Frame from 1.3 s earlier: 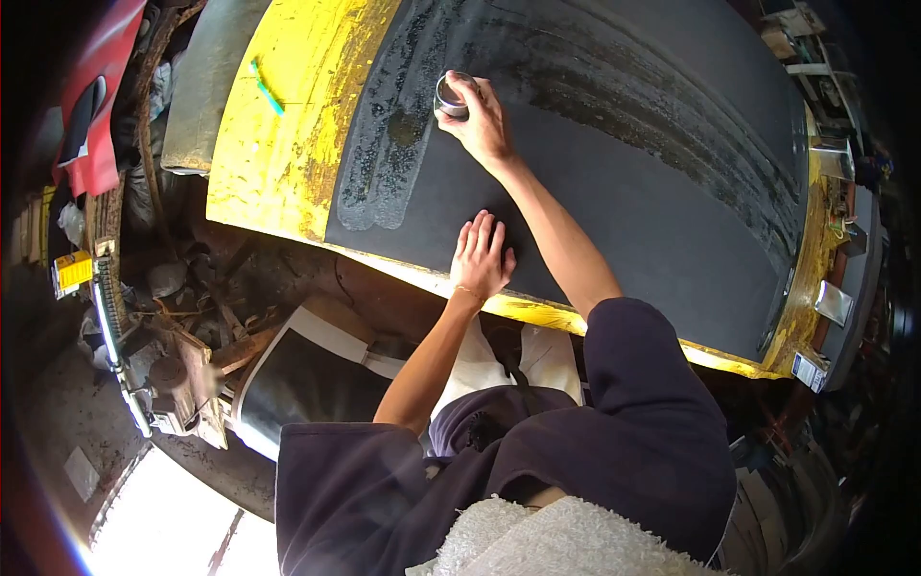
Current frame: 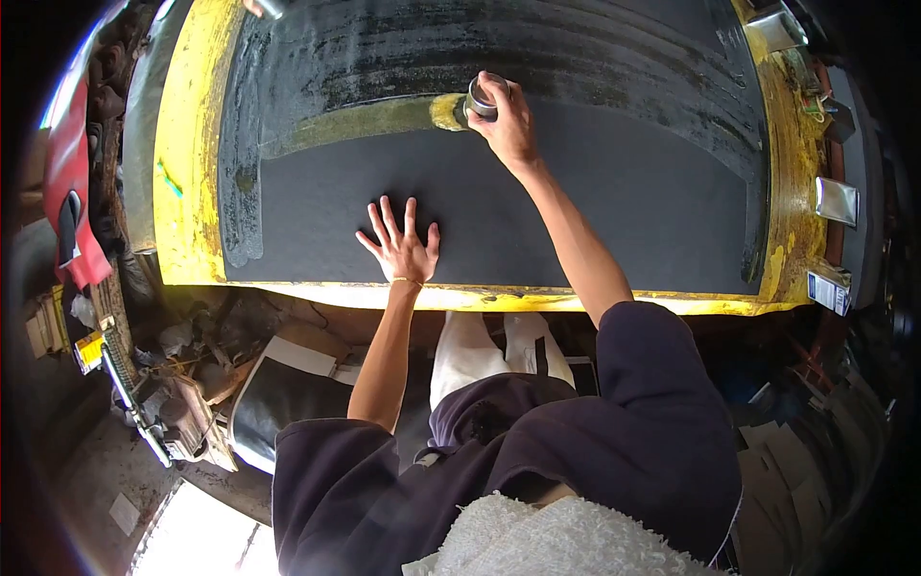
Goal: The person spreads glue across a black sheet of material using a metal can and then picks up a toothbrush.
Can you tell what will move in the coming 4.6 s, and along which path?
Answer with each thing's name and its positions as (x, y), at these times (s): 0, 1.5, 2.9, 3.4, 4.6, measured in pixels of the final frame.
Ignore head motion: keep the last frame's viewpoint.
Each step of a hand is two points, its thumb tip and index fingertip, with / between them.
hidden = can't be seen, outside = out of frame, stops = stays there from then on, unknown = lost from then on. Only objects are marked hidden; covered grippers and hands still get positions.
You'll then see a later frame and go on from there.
small metal can: (484, 98) (698, 149) (727, 167) (637, 127) (273, 141)
left hand: (432, 227)/(409, 198) (592, 227)/(596, 204) (649, 252)/(653, 229) (338, 234)/(331, 228) (340, 245)/(333, 241)
right hand: (470, 112)/(481, 75) (690, 150)/(713, 134) (720, 164)/(742, 154) (628, 123)/(657, 107) (269, 149)/(268, 122)

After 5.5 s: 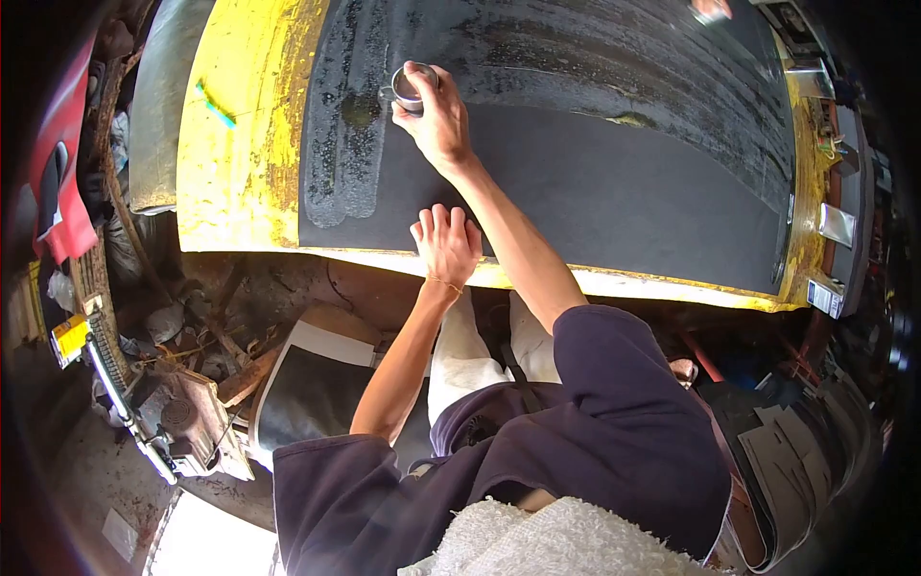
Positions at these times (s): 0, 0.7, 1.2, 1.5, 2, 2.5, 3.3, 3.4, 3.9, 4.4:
small metal can: (410, 88) (595, 101) (714, 154) (741, 175) (769, 204) (789, 224) (788, 235) (784, 233) (768, 216) (721, 177)
left hand: (470, 223)/(464, 221) (532, 199)/(515, 164) (529, 198)/(515, 164) (523, 197)/(512, 164) (714, 246)/(717, 224) (709, 244)/(711, 219) (711, 244)/(712, 218) (710, 245)/(711, 219) (693, 250)/(696, 235) (481, 225)/(473, 232)
right hand: (395, 105)/(409, 65) (577, 106)/(603, 81) (706, 152)/(729, 143) (734, 173)/(756, 166) (764, 201)/(781, 196) (784, 220)/(799, 216) (785, 231)/(800, 230) (783, 229)/(796, 228) (763, 211)/(780, 212) (714, 172)/(738, 165)

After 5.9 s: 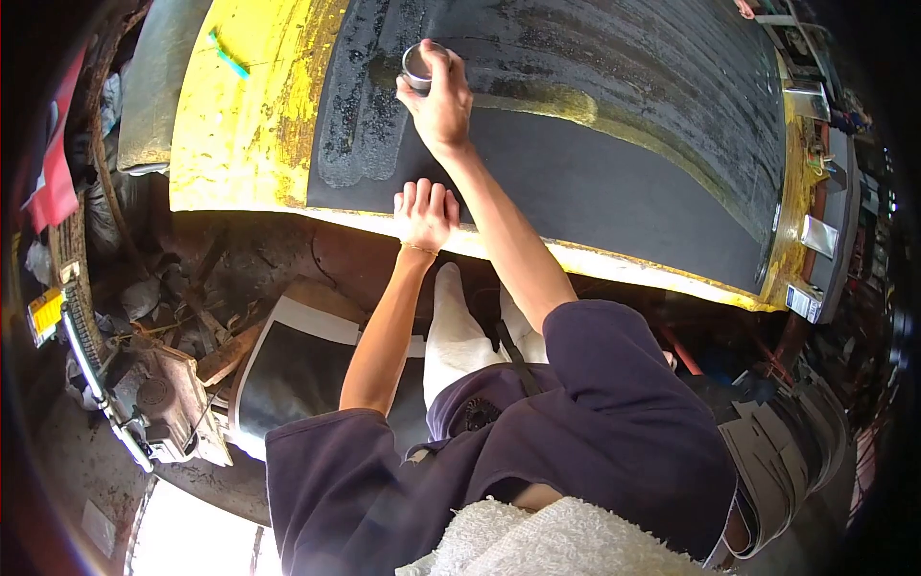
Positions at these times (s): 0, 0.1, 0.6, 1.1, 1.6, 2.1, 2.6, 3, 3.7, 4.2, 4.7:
small metal can: (420, 68) (424, 74) (620, 124) (699, 178) (735, 206) (760, 232) (771, 257) (764, 253) (733, 224) (682, 184) (595, 141)
left hand: (447, 191)/(440, 202) (447, 191)/(440, 203) (447, 189)/(441, 198) (597, 220)/(592, 187) (591, 219)/(596, 187) (652, 227)/(661, 214) (706, 261)/(709, 245) (706, 261)/(709, 245) (534, 243)/(527, 239) (516, 226)/(508, 195) (403, 234)/(384, 241)
right hand: (399, 81)/(424, 44) (407, 88)/(428, 50) (611, 122)/(641, 110) (691, 175)/(717, 168) (729, 206)/(751, 200) (755, 230)/(773, 227) (768, 254)/(782, 254) (761, 251)/(772, 251) (727, 224)/(748, 218) (673, 187)/(700, 173) (581, 151)/(617, 125)

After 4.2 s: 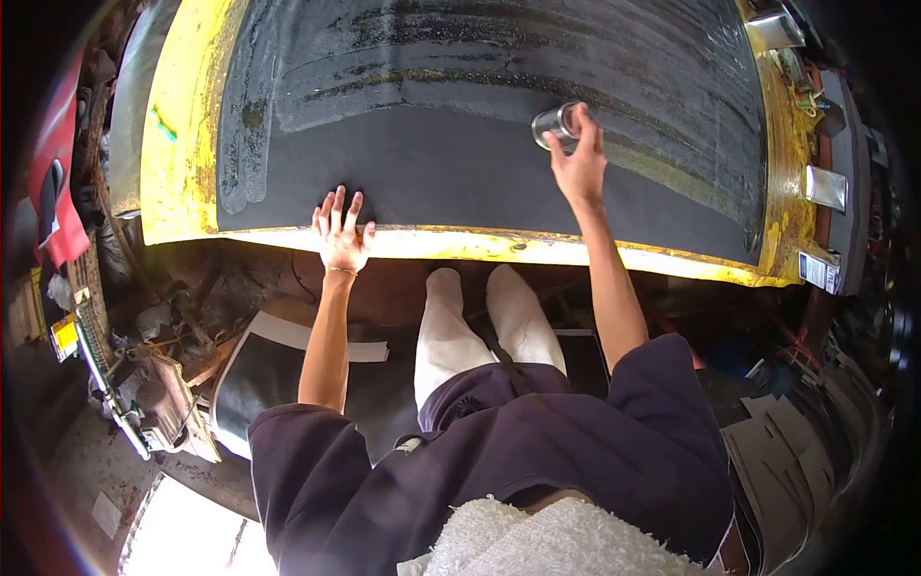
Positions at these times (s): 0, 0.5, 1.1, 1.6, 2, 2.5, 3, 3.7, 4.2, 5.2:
small metal can: (557, 127) (402, 112) (258, 129) (238, 134) (258, 104) (446, 72) (606, 108) (736, 179) (765, 211) (763, 239)
left hand: (373, 218)/(360, 191) (277, 243)/(268, 251) (211, 231)/(213, 240) (203, 227)/(209, 231) (195, 228)/(208, 233) (191, 227)/(198, 243) (461, 198)/(441, 182) (478, 204)/(470, 191) (707, 254)/(710, 248) (704, 255)/(706, 247)
right hand: (548, 134)/(578, 106) (398, 127)/(412, 87) (259, 142)/(255, 105) (240, 145)/(232, 111) (258, 115)/(253, 81) (439, 73)/(469, 43) (597, 110)/(629, 91) (728, 177)/(752, 171) (759, 209)/(779, 204) (758, 240)/(775, 233)

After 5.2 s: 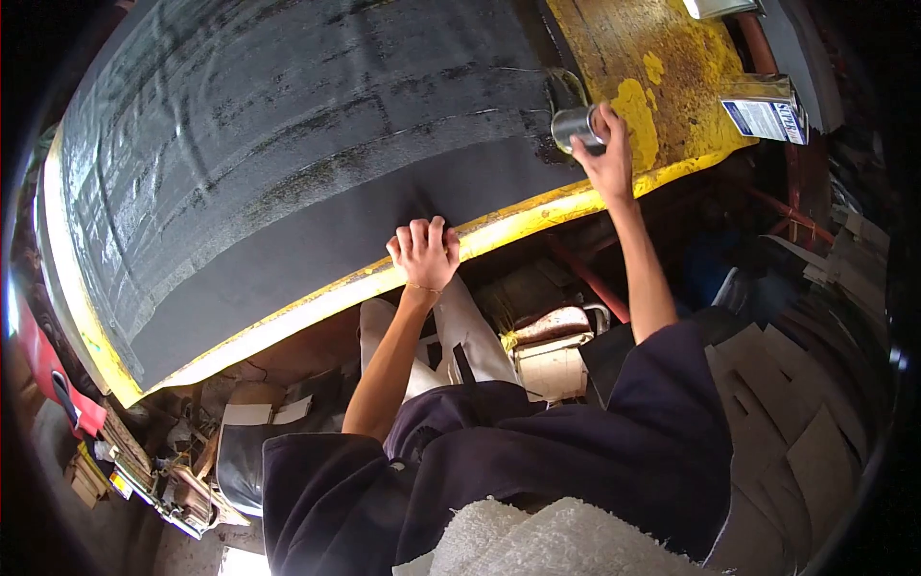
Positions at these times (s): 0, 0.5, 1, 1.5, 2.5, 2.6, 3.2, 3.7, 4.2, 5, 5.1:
small metal can: (577, 128) (429, 150) (292, 207) (204, 266) (126, 353) (123, 359) (123, 375) (136, 372) (158, 343) (241, 275) (258, 267)
left hand: (447, 229)/(439, 218) (349, 291)/(344, 285) (173, 370)/(177, 375) (164, 362)/(174, 370) (147, 399)/(157, 395) (141, 392)/(152, 389) (143, 390)/(152, 386) (143, 389)/(151, 388) (141, 388)/(152, 387) (174, 363)/(178, 370) (174, 362)/(178, 371)
right hand: (570, 136)/(599, 103) (416, 163)/(436, 120) (290, 211)/(293, 179) (209, 268)/(191, 247) (134, 354)/(115, 349) (130, 359)/(111, 355) (130, 375)/(112, 374) (146, 373)/(125, 370) (168, 347)/(146, 337) (250, 282)/(230, 261) (263, 273)/(250, 245)

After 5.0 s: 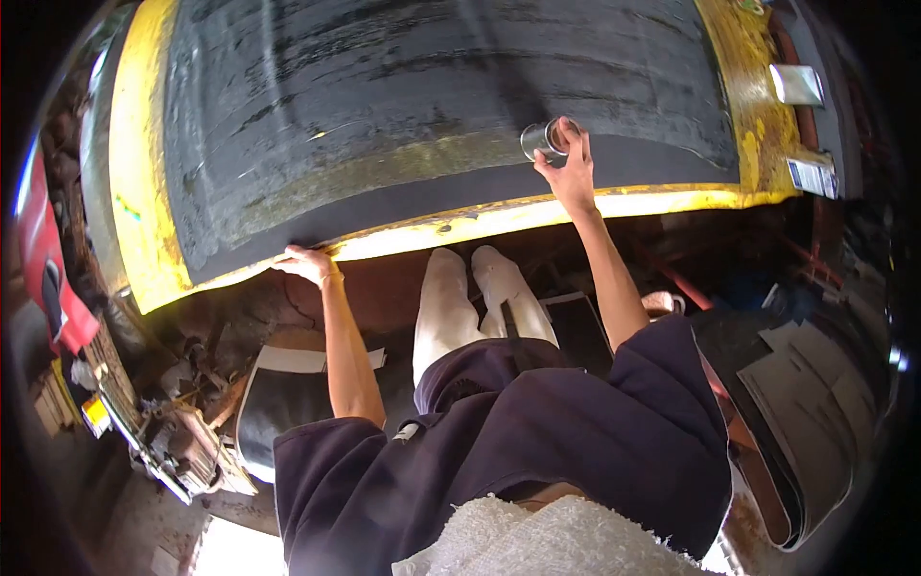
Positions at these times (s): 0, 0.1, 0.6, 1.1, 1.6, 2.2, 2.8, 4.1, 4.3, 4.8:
small metal can: (545, 140) (569, 141) (670, 147) (720, 164) (729, 162) (734, 149) (727, 116) (713, 39) (693, 27) outside
left hand: (283, 243)/(271, 262) (282, 244)/(270, 264) (401, 211)/(375, 228) (398, 214)/(369, 230) (400, 213)/(373, 222) (396, 217)/(367, 228) (396, 219)/(367, 232) (399, 226)/(372, 242) stops
right hand: (537, 153)/(559, 119) (561, 150)/(589, 118) (661, 156)/(688, 135) (711, 168)/(735, 154) (721, 167)/(743, 153) (727, 149)/(749, 141) (720, 114)/(742, 106) (707, 37)/(726, 32) (688, 26)/(704, 19) outside

